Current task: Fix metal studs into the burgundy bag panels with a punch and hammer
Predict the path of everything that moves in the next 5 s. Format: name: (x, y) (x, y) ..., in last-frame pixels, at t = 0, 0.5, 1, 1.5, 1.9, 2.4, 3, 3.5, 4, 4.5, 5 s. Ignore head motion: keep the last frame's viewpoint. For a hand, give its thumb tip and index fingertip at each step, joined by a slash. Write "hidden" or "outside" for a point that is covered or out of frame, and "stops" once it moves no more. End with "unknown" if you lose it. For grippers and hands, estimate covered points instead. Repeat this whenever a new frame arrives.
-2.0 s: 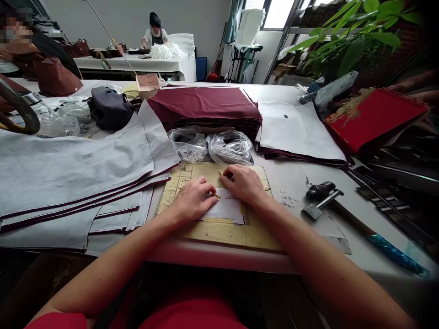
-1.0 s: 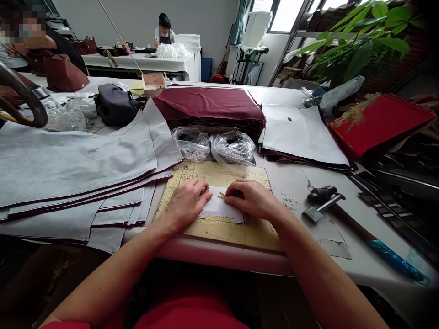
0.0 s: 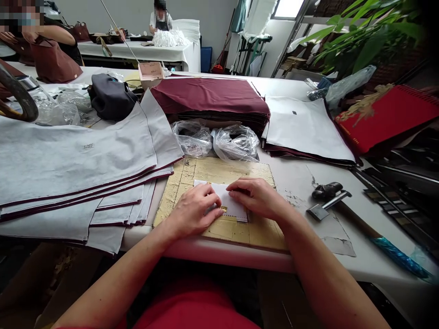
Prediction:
burgundy bag panel with grey backing: (209, 95) (209, 95) (210, 84) (296, 89) (236, 236) (222, 236) (227, 241) (225, 228) stops
right hand: (232, 191)/(227, 192) (232, 135)/(226, 136) (227, 64)/(225, 74) unknown

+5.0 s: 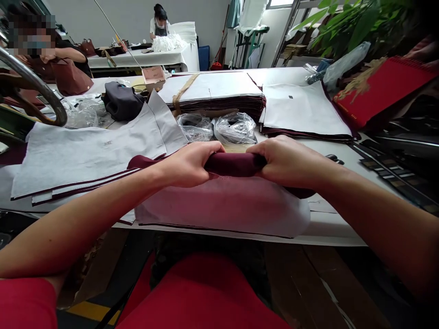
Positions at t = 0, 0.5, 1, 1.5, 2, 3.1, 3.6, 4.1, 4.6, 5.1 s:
burgundy bag panel with grey backing: (225, 195) (224, 191) (222, 189) (222, 189) (223, 192) (225, 203) (226, 201) (226, 200) (226, 200) (231, 203)
left hand: (214, 176)/(226, 165) (205, 167)/(218, 162) (218, 167)/(224, 156) (218, 170)/(222, 161) (218, 171)/(218, 164) (220, 178)/(219, 174) (219, 180)/(219, 174) (218, 180)/(218, 175) (217, 180)/(218, 176) (213, 196)/(222, 189)
right hand: (263, 171)/(257, 172) (257, 166)/(252, 169) (242, 166)/(248, 163) (237, 165)/(248, 163) (247, 165)/(250, 166) (240, 175)/(247, 175) (236, 177)/(246, 178) (234, 177)/(245, 178) (234, 178)/(244, 179) (257, 195)/(252, 198)

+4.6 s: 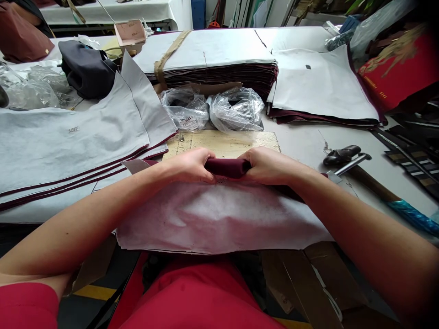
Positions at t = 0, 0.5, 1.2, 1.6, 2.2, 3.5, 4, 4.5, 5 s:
burgundy bag panel with grey backing: (223, 206) (230, 216) (218, 218) (222, 206) (224, 206) stops
metal punch with flat head: (348, 166) (348, 166) (348, 166) (348, 166) (348, 166) (348, 166) (348, 166) (374, 173) (400, 179)
left hand: (212, 182)/(214, 175) (206, 204)/(218, 195) (196, 211)/(204, 204) (211, 182)/(213, 177) (216, 178)/(213, 171) (217, 196)/(224, 185) (220, 194)/(226, 179) (222, 194)/(229, 177) (223, 198)/(224, 181)
right hand: (233, 179)/(247, 179) (264, 205)/(257, 209) (243, 209)/(222, 180) (246, 178)/(249, 182) (239, 172)/(246, 174) (232, 170)/(241, 170) (231, 172)/(240, 171) (301, 151)/(316, 157) (398, 170)/(392, 168)

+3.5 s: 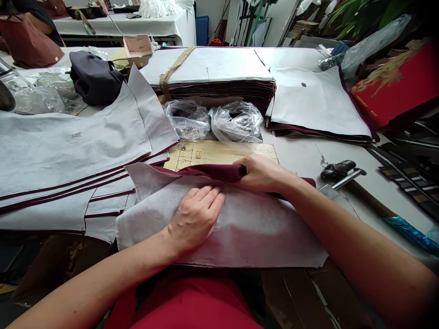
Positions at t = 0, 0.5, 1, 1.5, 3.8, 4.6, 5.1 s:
burgundy bag panel with grey backing: (223, 216) (223, 214) (226, 213) (225, 211) (39, 156) stops
metal punch with flat head: (339, 185) (339, 185) (369, 191) (393, 196) (336, 183) (342, 185) (341, 186)
left hand: (217, 206)/(224, 195) (220, 204)/(226, 189) (222, 205)/(229, 187) (223, 208)/(224, 191) (137, 120)/(135, 123) (201, 157)/(205, 158) (204, 162)/(202, 160)
right hand: (232, 180)/(241, 181) (231, 183)/(239, 182) (299, 164)/(313, 170) (391, 187)/(385, 184) (327, 185)/(325, 186) stops

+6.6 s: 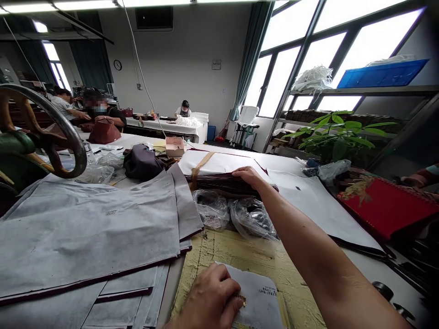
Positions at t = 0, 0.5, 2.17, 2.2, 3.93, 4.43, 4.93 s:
burgundy bag panel with grey backing: hidden hidden (228, 167) (228, 167) (270, 307) outside outside
batch of burgundy panels: (223, 165) (224, 164) (229, 173) stops
right hand: (232, 174)/(232, 175) (228, 175)/(226, 173) (220, 167)/(222, 168) (219, 172)/(221, 172) unknown

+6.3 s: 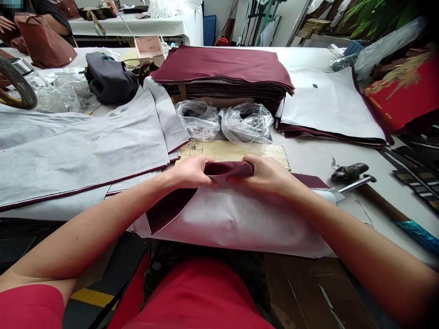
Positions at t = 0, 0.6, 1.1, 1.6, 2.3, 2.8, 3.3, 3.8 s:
left hand: (217, 187)/(221, 177) (217, 186)/(220, 177) (217, 184)/(215, 174) (227, 209)/(227, 188) (228, 206)/(224, 184) (227, 205)/(226, 184) (227, 205)/(227, 183) (225, 209)/(228, 187)
right hand: (230, 178)/(245, 175) (228, 178)/(242, 176) (231, 179)/(238, 175) (229, 183)/(244, 175) (232, 180)/(244, 176) (230, 177)/(244, 176) (232, 181)/(242, 177) (295, 159)/(297, 163)

